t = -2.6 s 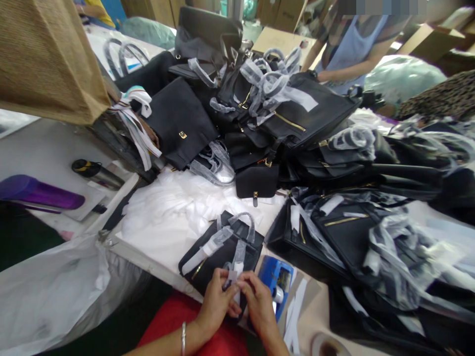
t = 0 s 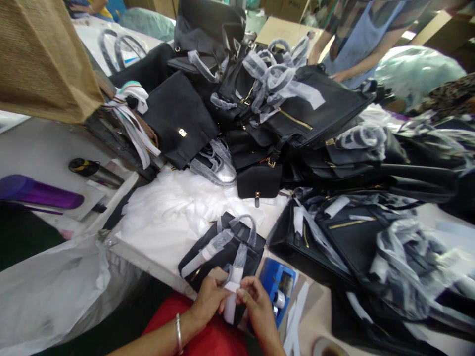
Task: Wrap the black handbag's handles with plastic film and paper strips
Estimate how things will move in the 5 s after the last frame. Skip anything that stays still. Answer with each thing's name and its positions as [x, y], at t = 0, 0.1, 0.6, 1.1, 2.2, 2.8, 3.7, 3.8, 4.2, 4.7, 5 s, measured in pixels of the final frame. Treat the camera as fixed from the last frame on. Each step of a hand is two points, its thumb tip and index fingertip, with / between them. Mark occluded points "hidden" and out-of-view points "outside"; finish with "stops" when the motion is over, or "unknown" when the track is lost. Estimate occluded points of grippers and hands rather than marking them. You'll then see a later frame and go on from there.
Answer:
white paper strip: [232, 287] [231, 284] [230, 282] [232, 280] [233, 275] [234, 276] [225, 292] [225, 292] [225, 289] [233, 285] [231, 287]
left hand: [238, 285]/[231, 290] [238, 285]/[230, 291] [235, 283]/[230, 286] [236, 285]/[236, 289] [233, 283]/[226, 307] [232, 284]/[227, 307] [228, 288]/[226, 295] [227, 289]/[226, 295] [228, 287]/[224, 292] stops
right hand: [239, 288]/[242, 288] [239, 288]/[243, 288] [237, 285]/[240, 283] [239, 284]/[239, 295] [239, 283]/[242, 293] [239, 286]/[241, 291] [236, 291]/[235, 296] [236, 292]/[235, 297] [236, 290]/[234, 296] [240, 287]/[239, 293] [237, 285]/[238, 291]

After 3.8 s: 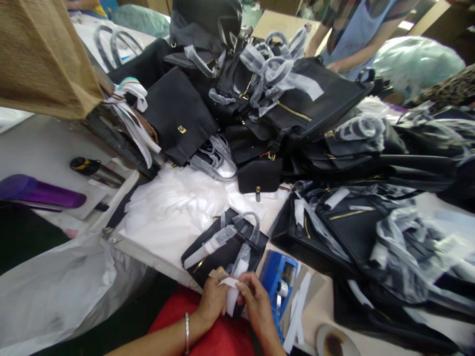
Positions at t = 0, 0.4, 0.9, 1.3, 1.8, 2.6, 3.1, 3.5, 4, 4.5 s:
white paper strip: [230, 283] [229, 280] [237, 276] [235, 278] [231, 278] [225, 272] stops
left hand: [232, 280]/[231, 286] [233, 278]/[229, 283] [237, 276]/[230, 284] [236, 278]/[231, 282] [233, 279]/[227, 282] [225, 274]/[223, 285] [225, 267]/[225, 292] [232, 269]/[227, 289] stops
right hand: [241, 282]/[239, 287] [241, 280]/[239, 286] [245, 277]/[243, 283] [242, 276]/[242, 281] [238, 277]/[240, 282] [236, 275]/[243, 274] [235, 278]/[243, 273] [235, 281]/[242, 274] [235, 275]/[241, 273] [236, 274]/[241, 272]

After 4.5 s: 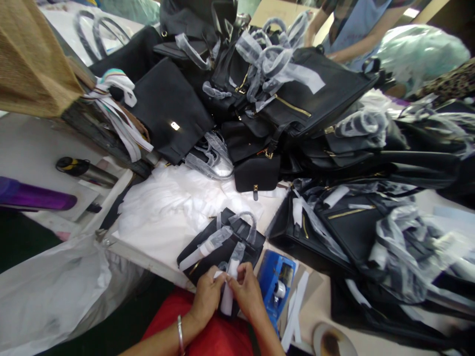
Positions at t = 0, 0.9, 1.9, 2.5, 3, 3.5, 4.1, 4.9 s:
white paper strip: [221, 275] [226, 279] [237, 281] stops
left hand: [225, 272]/[224, 280] [224, 273]/[226, 282] [233, 270]/[224, 276] [235, 268]/[225, 273] [234, 266]/[226, 268] [234, 268]/[227, 268] [237, 270]/[226, 268] [236, 273]/[230, 271]
right hand: [232, 277]/[238, 274] [234, 276]/[238, 279] [237, 277]/[240, 280] [238, 276]/[238, 277] [251, 278]/[242, 276] [237, 283]/[236, 276] [238, 280]/[239, 276] [242, 278]/[242, 284]

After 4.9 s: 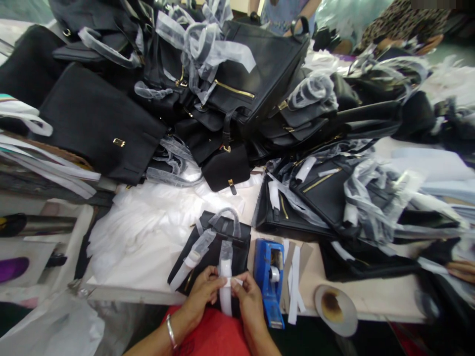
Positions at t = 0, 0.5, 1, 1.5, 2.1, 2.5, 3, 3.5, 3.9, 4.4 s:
small black handbag with film-wrapped straps: [213, 257] [214, 262] [214, 264] [214, 265] [212, 266] stops
white paper strip: [232, 283] [232, 286] [229, 289] stops
piece of clear tape: hidden hidden hidden hidden hidden hidden hidden [277, 309] [281, 326] [277, 331]
left hand: [226, 278]/[221, 277] [229, 283]/[224, 290] [231, 285]/[228, 290] [230, 287]/[226, 288] [230, 291]/[225, 285] stops
right hand: [234, 280]/[235, 286] [233, 284]/[236, 287] [235, 287]/[234, 286] [234, 287]/[232, 291] [233, 290]/[231, 292] [236, 305]/[233, 306] [298, 343]/[288, 333] [282, 318]/[278, 323] [287, 334]/[282, 341] [280, 337]/[279, 347]

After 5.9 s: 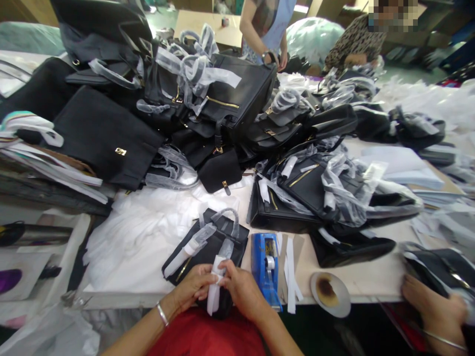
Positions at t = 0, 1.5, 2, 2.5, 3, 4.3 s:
right hand: [224, 280]/[218, 273] [229, 280]/[225, 268] [229, 279]/[225, 270] [226, 278]/[225, 283] [227, 291]/[220, 279] [282, 318]/[279, 332]

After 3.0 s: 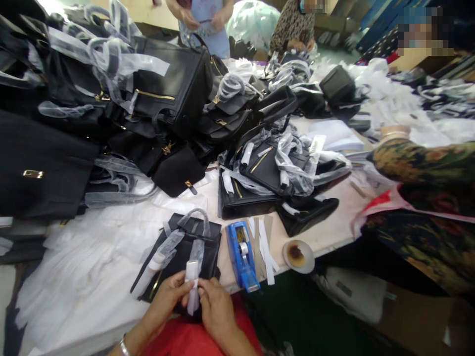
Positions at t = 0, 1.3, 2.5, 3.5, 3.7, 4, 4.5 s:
piece of clear tape: hidden [255, 292] [191, 283] stops
right hand: [204, 292]/[195, 282] [257, 295]/[258, 308] [196, 287]/[191, 291] [198, 287]/[193, 282] [198, 285]/[194, 280] [198, 284]/[194, 277] [202, 283]/[196, 275]

